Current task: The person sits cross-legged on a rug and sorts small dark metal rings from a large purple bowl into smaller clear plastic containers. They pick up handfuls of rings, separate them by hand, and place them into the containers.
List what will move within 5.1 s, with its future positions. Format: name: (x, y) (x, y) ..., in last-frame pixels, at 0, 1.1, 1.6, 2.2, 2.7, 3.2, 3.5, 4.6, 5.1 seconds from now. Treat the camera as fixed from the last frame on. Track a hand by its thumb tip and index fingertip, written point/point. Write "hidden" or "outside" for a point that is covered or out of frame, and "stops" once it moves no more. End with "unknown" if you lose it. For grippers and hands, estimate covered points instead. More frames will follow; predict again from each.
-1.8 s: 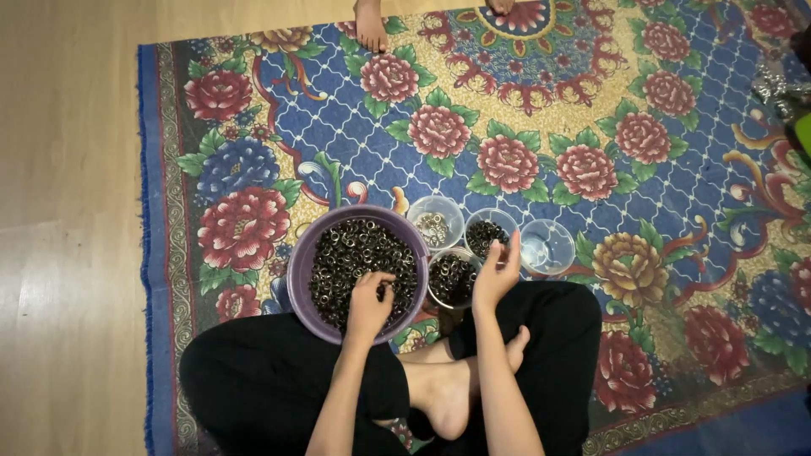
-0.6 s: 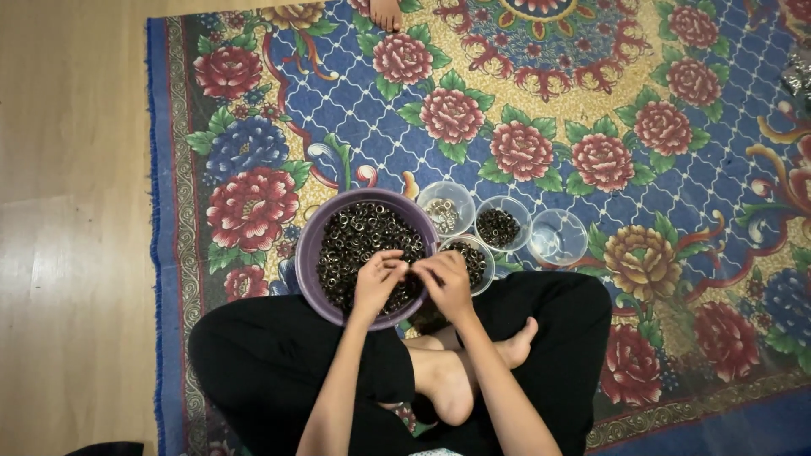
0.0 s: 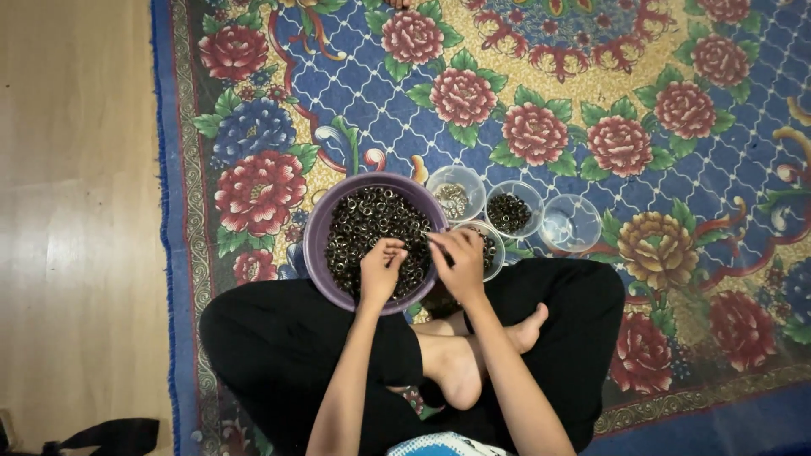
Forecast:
small dark metal ring: (426, 237) (450, 232) hidden hidden hidden hidden hidden hidden hidden
right hand: (430, 243)/(429, 235) (448, 232)/(453, 226) (468, 206)/(475, 204) (477, 223)/(487, 220) (493, 223)/(495, 224) (542, 225)/(554, 228) (533, 228)/(539, 220) (451, 203)/(448, 209) (453, 188)/(447, 186)

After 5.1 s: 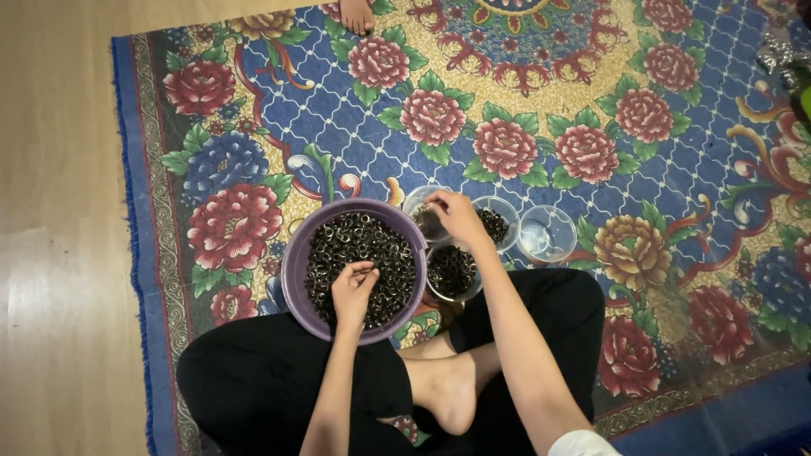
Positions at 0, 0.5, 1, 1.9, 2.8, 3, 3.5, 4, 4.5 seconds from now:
handful of dark metal rings: (370, 271) (370, 270) (370, 270) (374, 266) (369, 264) (373, 265) (382, 269) (383, 269) (392, 276)
left hand: (377, 272)/(371, 264) (378, 271)/(372, 263) (377, 271)/(371, 264) (382, 272)/(375, 257) (369, 270)/(363, 253) (371, 272)/(365, 253) (382, 277)/(379, 254) (384, 277)/(380, 254) (396, 285)/(392, 258)
right hand: (430, 205)/(423, 203) (423, 219)/(419, 222) (427, 214)/(426, 207) (471, 249)/(468, 241) (458, 251)/(459, 247) (428, 264)/(429, 255) (404, 275)/(402, 263) (442, 259)/(445, 245) (406, 277)/(403, 273)

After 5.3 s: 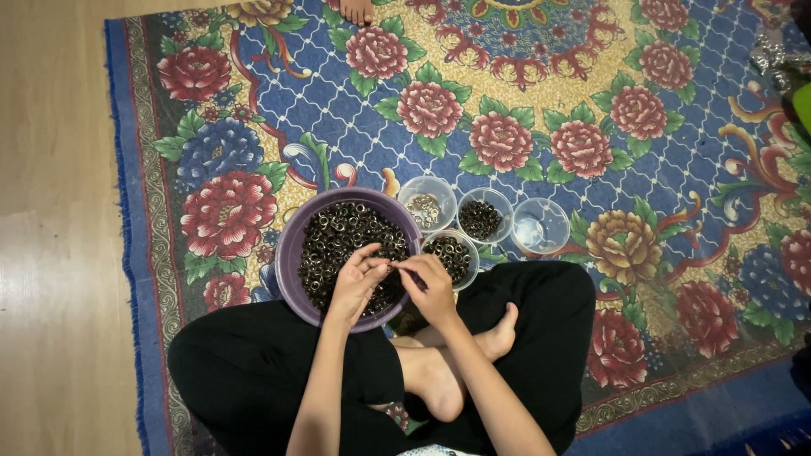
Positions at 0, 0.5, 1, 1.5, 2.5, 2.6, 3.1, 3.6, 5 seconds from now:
small dark metal ring: hidden hidden hidden hidden (373, 259) (375, 259) (391, 264) (396, 270) (445, 243)
left hand: (385, 269)/(377, 245) (386, 270)/(378, 244) (381, 259)/(376, 246) (378, 268)/(378, 258) (374, 262)/(369, 253) (376, 262)/(370, 252) (387, 265)/(385, 248) (394, 271)/(388, 247) (373, 270)/(368, 259)
right hand: (398, 267)/(396, 266) (393, 271)/(395, 259) (417, 255)/(418, 254) (456, 247)/(458, 246) (477, 237)/(474, 225) (444, 249)/(442, 242) (396, 274)/(396, 262) (398, 278)/(398, 270) (443, 246)/(448, 244)

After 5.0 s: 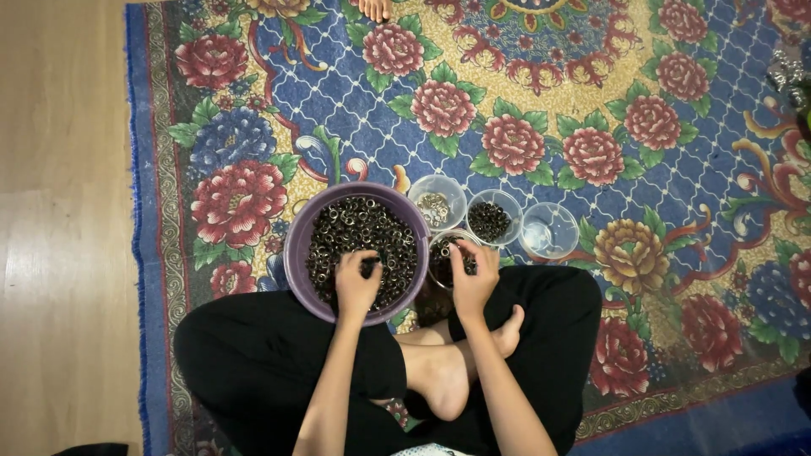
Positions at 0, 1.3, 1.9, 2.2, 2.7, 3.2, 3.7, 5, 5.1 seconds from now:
small clump of dark metal rings: (371, 265) (403, 264) (402, 263) (400, 262) (406, 265) (399, 263) (401, 266) hidden hidden
left hand: (381, 267)/(376, 256) (397, 263)/(405, 258) (396, 261)/(404, 256) (396, 262)/(404, 255) (403, 268)/(409, 258) (391, 258)/(398, 252) (397, 263)/(397, 252) (381, 259)/(381, 254) (382, 256)/(383, 252)
right hand: (453, 246)/(458, 244) (409, 269)/(408, 259) (439, 247)/(433, 241) (455, 245)/(459, 241) (410, 267)/(410, 258) (415, 262)/(413, 257) (405, 272)/(405, 267) (442, 245)/(441, 232) (428, 248)/(426, 236)

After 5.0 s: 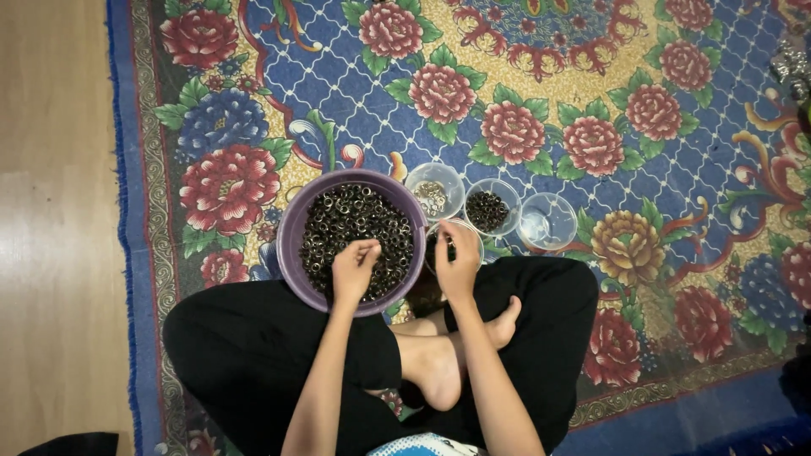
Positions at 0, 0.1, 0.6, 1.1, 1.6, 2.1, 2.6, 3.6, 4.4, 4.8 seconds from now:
small dark metal ring: hidden hidden hidden hidden hidden hidden hidden (374, 245) (379, 245) (393, 254)
left hand: (376, 248)/(376, 243) (377, 245)/(378, 241) (388, 246)/(395, 239) (379, 257)/(380, 253) (383, 247)/(385, 239) (394, 254)/(395, 245) (386, 246)/(388, 242) (379, 249)/(376, 243) (373, 245)/(375, 241) (391, 255)/(392, 251)
right hand: (439, 234)/(438, 221) (424, 238)/(422, 225) (400, 258)/(404, 247) (442, 241)/(446, 227) (400, 257)/(406, 236) (397, 263)/(397, 251) (431, 238)/(428, 238) (443, 228)/(448, 228) (398, 262)/(401, 243) (395, 264)/(398, 252)

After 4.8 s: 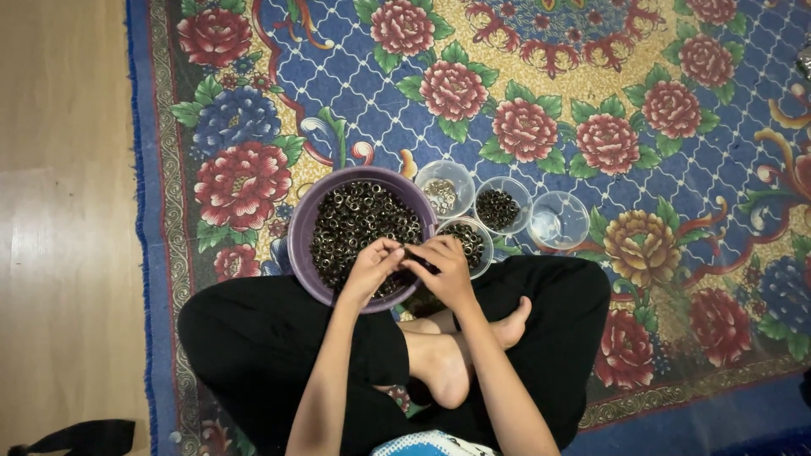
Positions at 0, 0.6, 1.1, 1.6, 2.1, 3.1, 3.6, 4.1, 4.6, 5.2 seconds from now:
small dark metal ring: (403, 251) (425, 241) (450, 233) hidden hidden hidden hidden hidden hidden hidden
small dark metal ring: hidden hidden (378, 245) (400, 246) (407, 247) (409, 244) (412, 247) (455, 235) hidden hidden
left hand: (401, 251)/(401, 248) (397, 250)/(400, 242) (381, 246)/(381, 244) (395, 245)/(400, 241) (396, 242)/(402, 239) (402, 246)/(398, 230) (409, 251)/(404, 235) (366, 244)/(355, 226) (384, 242)/(383, 235) (403, 246)/(405, 243)
right hand: (404, 261)/(408, 248) (428, 243)/(423, 239) (453, 234)/(445, 230) (406, 254)/(406, 246) (412, 249)/(414, 246) (413, 249)/(413, 243) (414, 252)/(422, 251) (452, 236)/(461, 238) (462, 233)/(468, 235) (408, 255)/(411, 240)

